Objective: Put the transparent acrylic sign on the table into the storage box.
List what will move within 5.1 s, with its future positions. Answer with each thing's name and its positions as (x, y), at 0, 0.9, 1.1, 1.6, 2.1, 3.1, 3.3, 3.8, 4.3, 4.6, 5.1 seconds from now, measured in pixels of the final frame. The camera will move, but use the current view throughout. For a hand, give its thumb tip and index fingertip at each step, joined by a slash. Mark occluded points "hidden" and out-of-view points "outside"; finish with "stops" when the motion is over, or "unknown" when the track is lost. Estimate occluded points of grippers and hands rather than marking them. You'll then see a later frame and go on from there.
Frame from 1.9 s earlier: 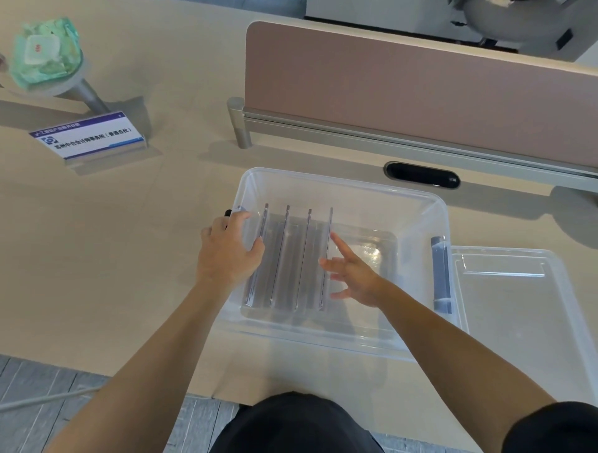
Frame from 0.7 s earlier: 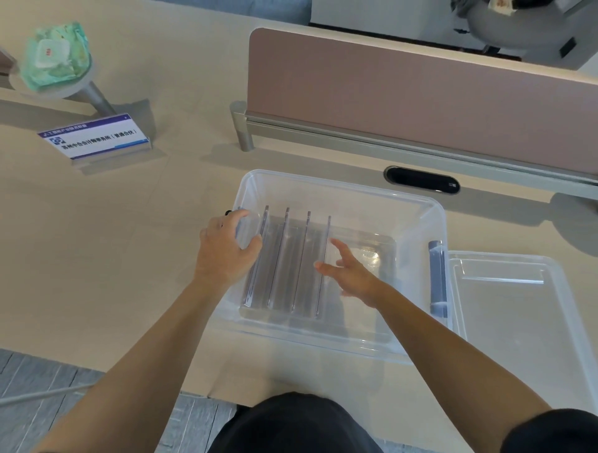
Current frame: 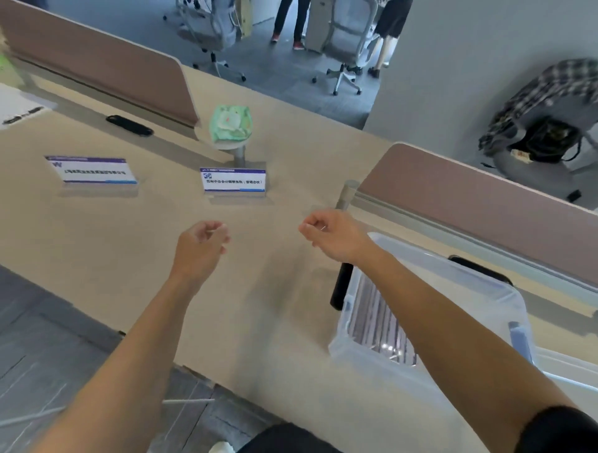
acrylic sign with blue square logo: (234, 181) (234, 180) (240, 183) (256, 178) (314, 160) (439, 273) (486, 292) (501, 317) (462, 335) (446, 333) (441, 335)
left hand: (224, 227)/(227, 229) (200, 165)/(205, 180) (214, 164)/(217, 181) (236, 157)/(224, 176) (291, 136)/(266, 158) (455, 317)/(425, 254) (508, 330)/(481, 274) (501, 317)/(466, 290) (379, 291)/(372, 268) (375, 287)/(363, 258) (374, 285)/(360, 258)
right hand: (301, 225)/(304, 234) (258, 162)/(260, 178) (257, 168)/(256, 179) (274, 158)/(278, 171) (344, 131)/(363, 146) (455, 258)/(475, 225) (487, 275)/(502, 241) (514, 310)/(498, 282) (463, 326)/(458, 311) (446, 331)/(440, 317) (440, 334)/(437, 322)

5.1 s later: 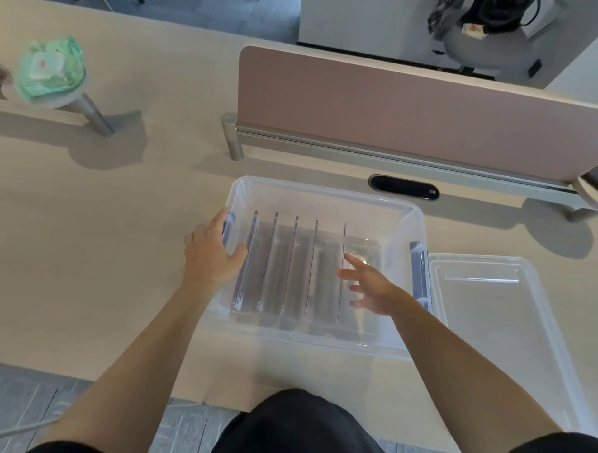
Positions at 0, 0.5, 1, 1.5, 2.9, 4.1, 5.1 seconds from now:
acrylic sign with blue square logo: (342, 273) (343, 273) (333, 274) (331, 274) (320, 263) stops
left hand: (241, 243)/(227, 214) (240, 242)/(227, 211) (240, 242)/(228, 210) (240, 243)/(229, 211) outside outside outside
right hand: (335, 273)/(341, 257) (341, 269)/(346, 255) (330, 271)/(337, 255) (330, 269)/(336, 253) (34, 313)/(51, 311) outside outside

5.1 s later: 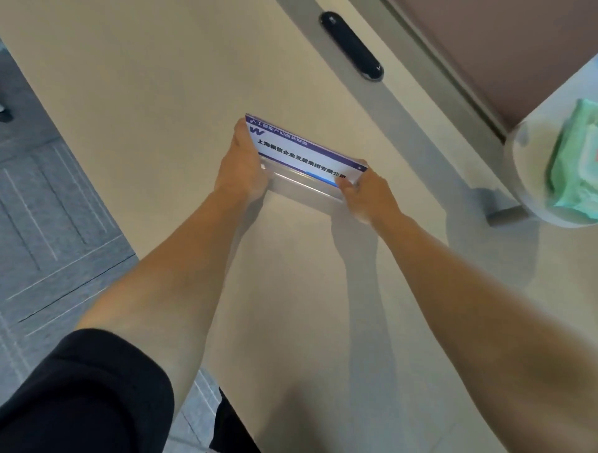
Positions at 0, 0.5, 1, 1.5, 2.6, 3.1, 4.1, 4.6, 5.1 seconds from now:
acrylic sign with purple W logo: (304, 157) (464, 218) outside hidden hidden hidden outside outside outside
left hand: (270, 171)/(249, 125) (416, 234)/(391, 160) outside unknown
right hand: (340, 177)/(346, 165) (510, 252)/(501, 255) outside unknown

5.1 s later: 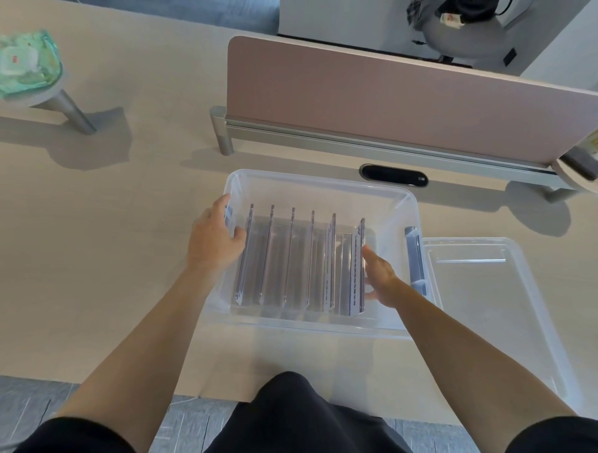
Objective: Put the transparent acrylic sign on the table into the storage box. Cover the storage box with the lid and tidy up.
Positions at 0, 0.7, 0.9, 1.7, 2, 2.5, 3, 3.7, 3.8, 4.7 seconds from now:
acrylic sign with purple W logo: (358, 267) (351, 264) (351, 264) (366, 282) stops
clear plastic box lid: (495, 316) (495, 316) (495, 316) (495, 316) (495, 316) (495, 316) (536, 330) outside outside outside
left hand: (237, 228)/(225, 196) (237, 230)/(225, 196) (237, 229)/(226, 196) (267, 234)/(253, 203) (368, 241)/(363, 211) (498, 294)/(485, 259) (472, 296)/(430, 256) (547, 215)/(564, 162) (536, 209)/(560, 163) (517, 273)/(485, 238)
right hand: (362, 242)/(356, 252) (356, 237)/(348, 245) (356, 237)/(347, 246) (360, 229)/(355, 241) (423, 227)/(415, 236) (570, 302)/(565, 309) (538, 301)/(538, 308) (597, 228)/(595, 237) (595, 224)/(595, 228) outside

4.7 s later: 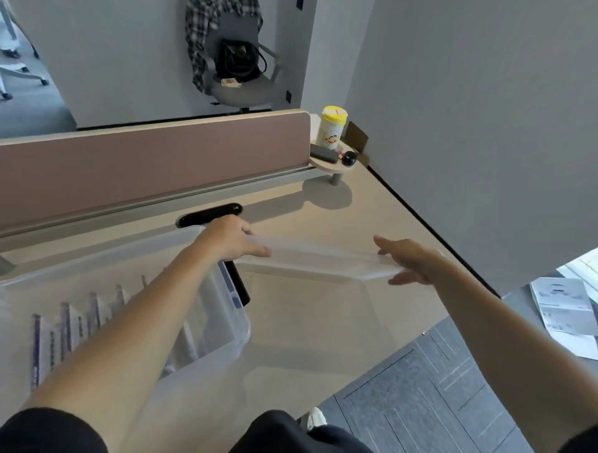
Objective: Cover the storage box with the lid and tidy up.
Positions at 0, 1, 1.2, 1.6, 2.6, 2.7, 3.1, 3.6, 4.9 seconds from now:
clear plastic box lid: (322, 261) (319, 220) (286, 225) (151, 292) (116, 327) (116, 327) (115, 328) (114, 326) (116, 312)
left hand: (275, 251)/(256, 235) (239, 230)/(222, 234) (194, 256)/(167, 251) outside outside outside outside (101, 311)/(84, 282) (110, 305)/(90, 274)
right hand: (374, 240)/(379, 256) (385, 229)/(380, 207) (354, 217)/(349, 194) (256, 239)/(252, 241) (229, 283)/(234, 287) (228, 283)/(233, 287) (229, 287)/(232, 295) (123, 306)/(131, 269) (121, 304)/(122, 264)

